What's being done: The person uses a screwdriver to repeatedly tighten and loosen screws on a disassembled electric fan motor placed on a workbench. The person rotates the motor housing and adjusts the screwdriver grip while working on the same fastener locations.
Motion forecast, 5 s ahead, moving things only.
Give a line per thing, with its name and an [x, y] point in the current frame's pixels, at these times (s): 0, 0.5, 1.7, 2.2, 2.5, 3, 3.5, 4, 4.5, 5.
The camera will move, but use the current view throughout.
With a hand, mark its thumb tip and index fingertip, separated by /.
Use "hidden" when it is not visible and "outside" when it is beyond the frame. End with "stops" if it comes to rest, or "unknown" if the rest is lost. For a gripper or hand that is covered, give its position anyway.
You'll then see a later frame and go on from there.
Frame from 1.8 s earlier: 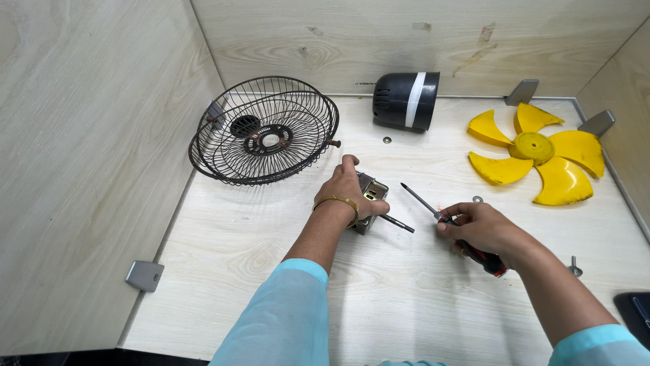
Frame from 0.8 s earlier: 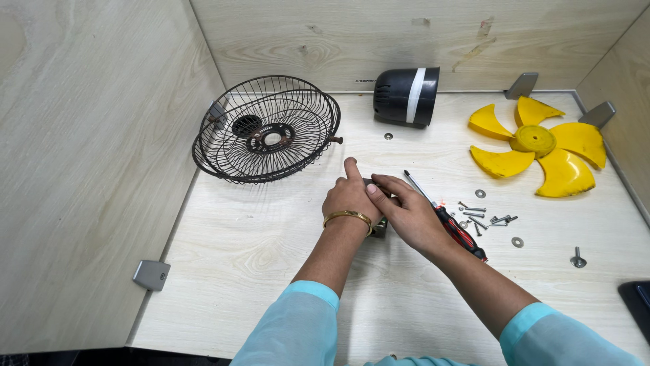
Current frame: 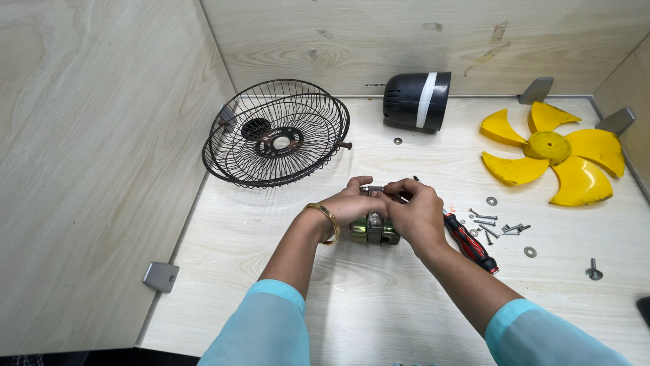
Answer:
brass-coloured motor end cover: [390, 226] [389, 211] stops
left hand: [393, 213]/[368, 177] [356, 188]/[367, 180] [359, 185]/[365, 188] [358, 188]/[362, 196] [358, 187]/[364, 188] [361, 186]/[364, 192] [362, 186]/[364, 192] [363, 186]/[364, 193] [365, 187]/[368, 192] [362, 184]/[376, 181]
right hand: [376, 197]/[385, 194] [358, 197]/[384, 196] [362, 194]/[379, 195] [360, 197]/[379, 198] [360, 197]/[381, 195] [359, 202]/[383, 195] stops

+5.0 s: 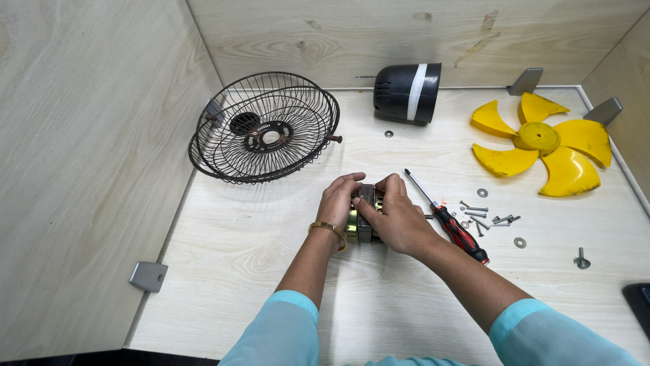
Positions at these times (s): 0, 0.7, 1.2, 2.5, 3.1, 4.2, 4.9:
left hand: [355, 180]/[368, 177] [353, 186]/[365, 182] [358, 180]/[356, 184] [359, 177]/[354, 184] [360, 179]/[354, 188] [361, 182]/[351, 191] [360, 187]/[355, 187]

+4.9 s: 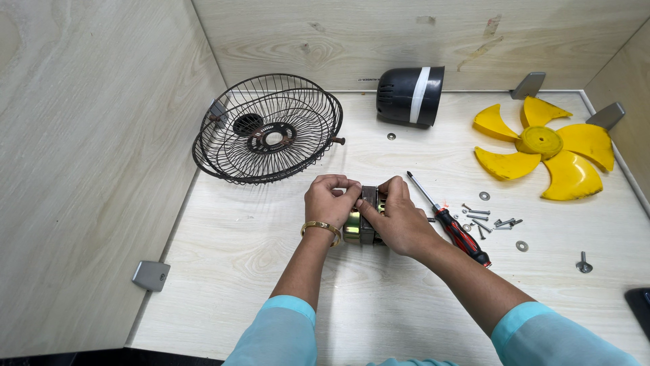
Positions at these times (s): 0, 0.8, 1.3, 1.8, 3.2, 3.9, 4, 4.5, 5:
fan motor with shaft: [367, 215] [367, 215] [367, 215] [364, 215] [364, 218] [364, 218] [364, 218] [378, 226] [366, 216]
brass-coloured motor end cover: [381, 211] [381, 212] [381, 212] [379, 211] hidden [378, 224] [378, 224] [385, 231] [377, 219]
left hand: [361, 187]/[356, 187] [362, 186]/[357, 188] [359, 183]/[353, 188] [353, 173]/[346, 180] [443, 188]/[436, 189] [489, 231]/[487, 226] [489, 231]/[490, 225] [416, 203]/[377, 179] [392, 198]/[371, 189]
right hand: [357, 199]/[381, 198] [359, 199]/[380, 199] [357, 200]/[381, 197] [359, 201]/[380, 195] [466, 207]/[468, 207] [506, 238]/[512, 238] [507, 236]/[513, 234] [407, 244]/[427, 180] [368, 258]/[389, 194]

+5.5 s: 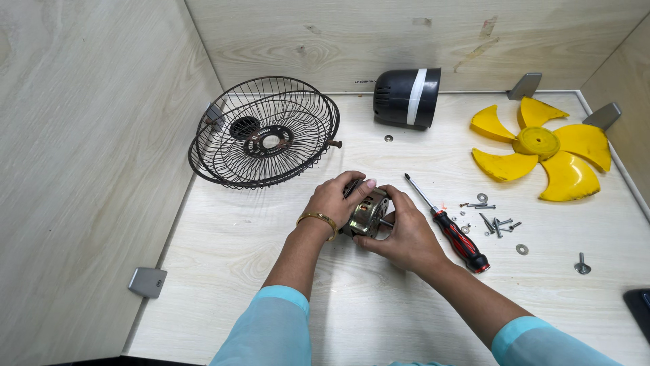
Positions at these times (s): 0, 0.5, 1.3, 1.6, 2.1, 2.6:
fan motor with shaft: [359, 208] [354, 209] [346, 201] [346, 199] [354, 202] [358, 203]
brass-coloured motor end cover: [371, 213] [386, 222] [402, 230] [414, 223] [410, 200] [405, 198]
left hand: [377, 184]/[364, 183] [368, 180]/[357, 178] [356, 212]/[349, 172] [355, 209]/[348, 170] [362, 219]/[359, 177] [376, 227]/[366, 185]
right hand: [356, 246]/[386, 190] [376, 257]/[393, 196] [400, 269]/[407, 207] [404, 252]/[423, 188] [388, 227]/[429, 188] [403, 219]/[411, 193]

